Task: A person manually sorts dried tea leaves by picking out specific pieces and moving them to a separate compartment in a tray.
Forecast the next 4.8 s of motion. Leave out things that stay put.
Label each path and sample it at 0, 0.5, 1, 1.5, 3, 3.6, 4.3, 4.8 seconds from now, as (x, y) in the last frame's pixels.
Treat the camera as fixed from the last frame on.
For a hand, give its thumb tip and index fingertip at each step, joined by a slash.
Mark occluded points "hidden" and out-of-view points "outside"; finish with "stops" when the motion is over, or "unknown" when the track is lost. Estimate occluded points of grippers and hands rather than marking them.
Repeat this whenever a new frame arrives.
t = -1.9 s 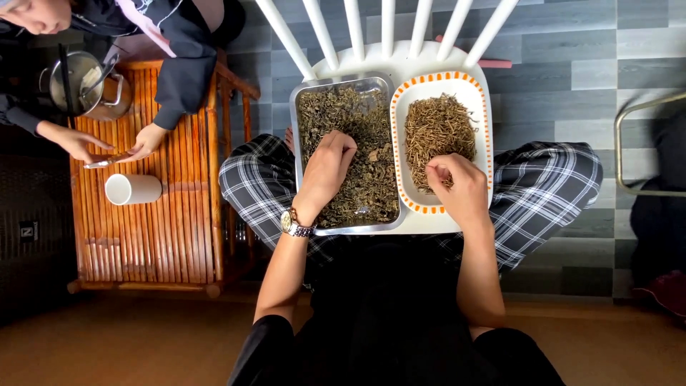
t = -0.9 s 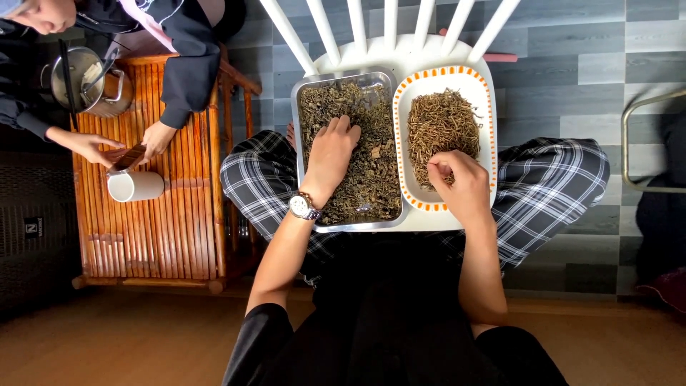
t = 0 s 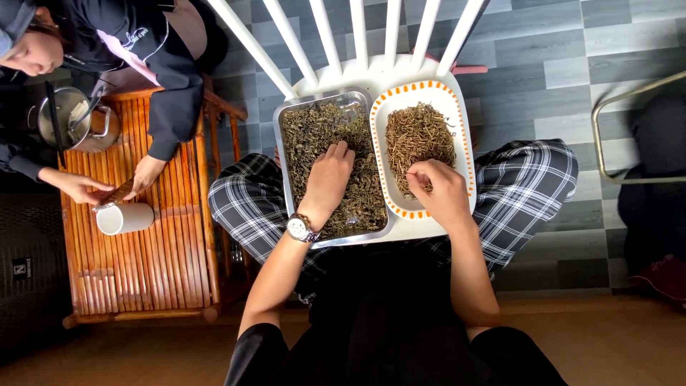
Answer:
left hand: (347, 167)/(347, 162) (350, 166)/(345, 168) (346, 178)/(345, 181) (352, 189)/(353, 189) (360, 198)/(359, 199) (355, 198)/(357, 198) (321, 184)/(321, 185) (342, 134)/(336, 132)
right hand: (410, 175)/(411, 176) (409, 176)/(410, 176) (389, 185)/(386, 184) (354, 186)/(360, 187) (367, 193)/(366, 195) (367, 196)/(366, 193) (421, 173)/(416, 171) (308, 358)/(279, 363)

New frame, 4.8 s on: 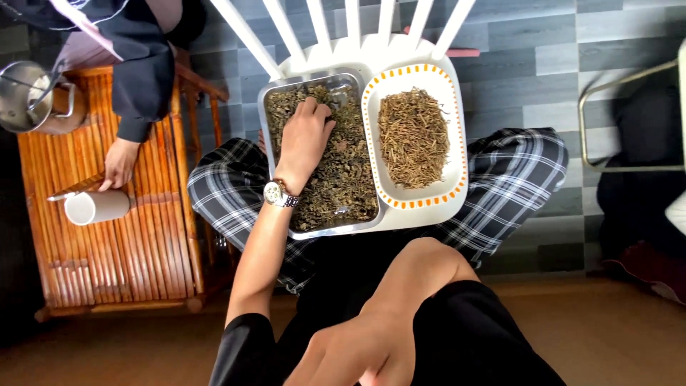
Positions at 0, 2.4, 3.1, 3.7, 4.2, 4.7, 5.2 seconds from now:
left hand: (332, 120)/(326, 117) (325, 125)/(329, 128) (315, 151)/(310, 145) (319, 155)/(314, 153) (319, 166)/(316, 161) (323, 169)/(320, 163) (325, 169)/(321, 163)

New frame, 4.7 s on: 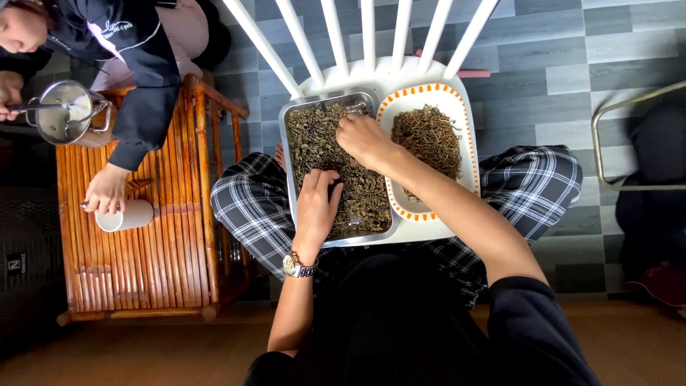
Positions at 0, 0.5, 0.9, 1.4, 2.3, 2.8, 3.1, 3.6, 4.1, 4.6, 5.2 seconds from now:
left hand: (340, 185)/(337, 179) (342, 184)/(338, 180) (344, 186)/(340, 180) (346, 192)/(344, 181) (335, 179)/(331, 166) (342, 127)/(304, 110) (343, 126)/(309, 113) (348, 161)/(350, 143) (350, 194)/(355, 185) (343, 143)/(339, 139) (341, 149)/(339, 154)
right hand: (344, 138)/(348, 141) (345, 144)/(347, 139) (351, 149)/(340, 141) (361, 167)/(357, 167) (414, 168)/(422, 175) (424, 172)/(431, 178) stops

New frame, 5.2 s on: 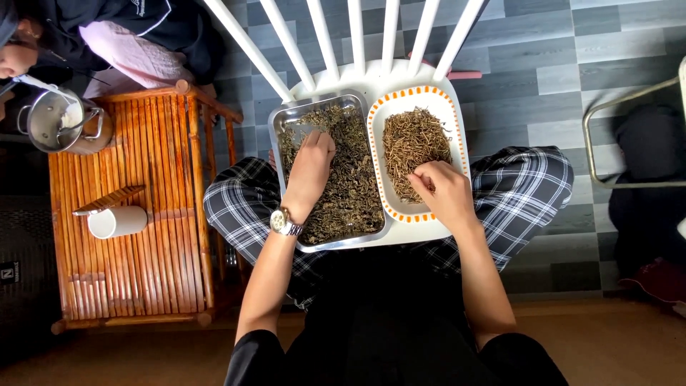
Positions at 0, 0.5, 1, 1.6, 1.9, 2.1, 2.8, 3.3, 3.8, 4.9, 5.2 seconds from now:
small bunch of brown tea stems: hidden hidden (379, 194) (434, 189) (434, 189) (434, 188) (427, 186) (390, 143) (396, 140) hidden hidden
left hand: (330, 151)/(328, 155) (341, 185)/(344, 186) (358, 191)/(353, 187) (329, 161)/(325, 166) (358, 169)/(351, 151) (350, 169)/(349, 157) (351, 161)/(338, 161) (343, 157)/(342, 150) (339, 154)/(337, 149) (344, 146)/(338, 137) (345, 142)/(339, 140)
right hand: (410, 175)/(415, 181) (366, 184)/(365, 183) (367, 191)/(368, 191) (420, 180)/(424, 182) (419, 179)/(423, 180) (418, 179)/(421, 182) (411, 176)/(414, 178) (378, 141)/(382, 141) (384, 141)/(386, 139) stops

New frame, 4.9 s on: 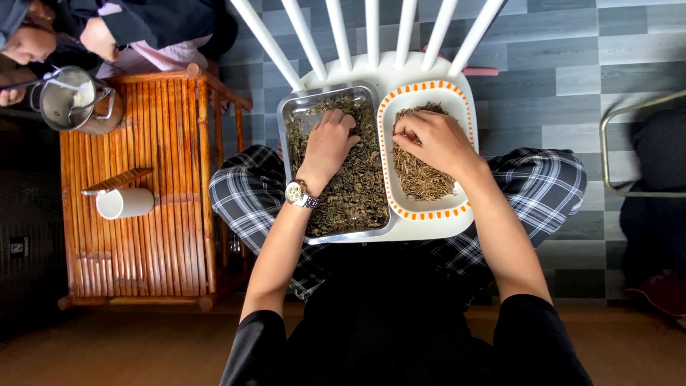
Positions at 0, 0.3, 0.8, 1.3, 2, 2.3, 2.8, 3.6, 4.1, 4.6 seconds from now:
left hand: (357, 137)/(351, 127) (359, 133)/(353, 131) (362, 140)/(362, 135) (341, 163)/(328, 142) (343, 121)/(346, 106) (332, 113)/(343, 102) (332, 133)/(337, 123) (325, 130)/(325, 123) (317, 132)/(313, 129) (317, 128)/(311, 130)

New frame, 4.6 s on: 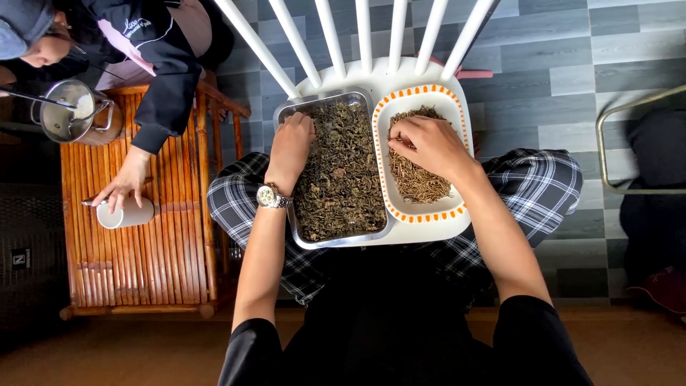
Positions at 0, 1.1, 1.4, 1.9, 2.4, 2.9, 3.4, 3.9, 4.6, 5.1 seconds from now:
left hand: (314, 134)/(308, 136) (370, 162)/(371, 163) (379, 164)/(376, 163) (349, 193)/(330, 152) (341, 165)/(338, 156) (334, 132)/(337, 132) (340, 154)/(341, 147) (345, 153)/(343, 156) stops
right hand: (391, 141)/(395, 138) (378, 159)/(381, 156) (380, 160)/(382, 158) (409, 133)/(414, 132) (403, 136)/(406, 135) stops

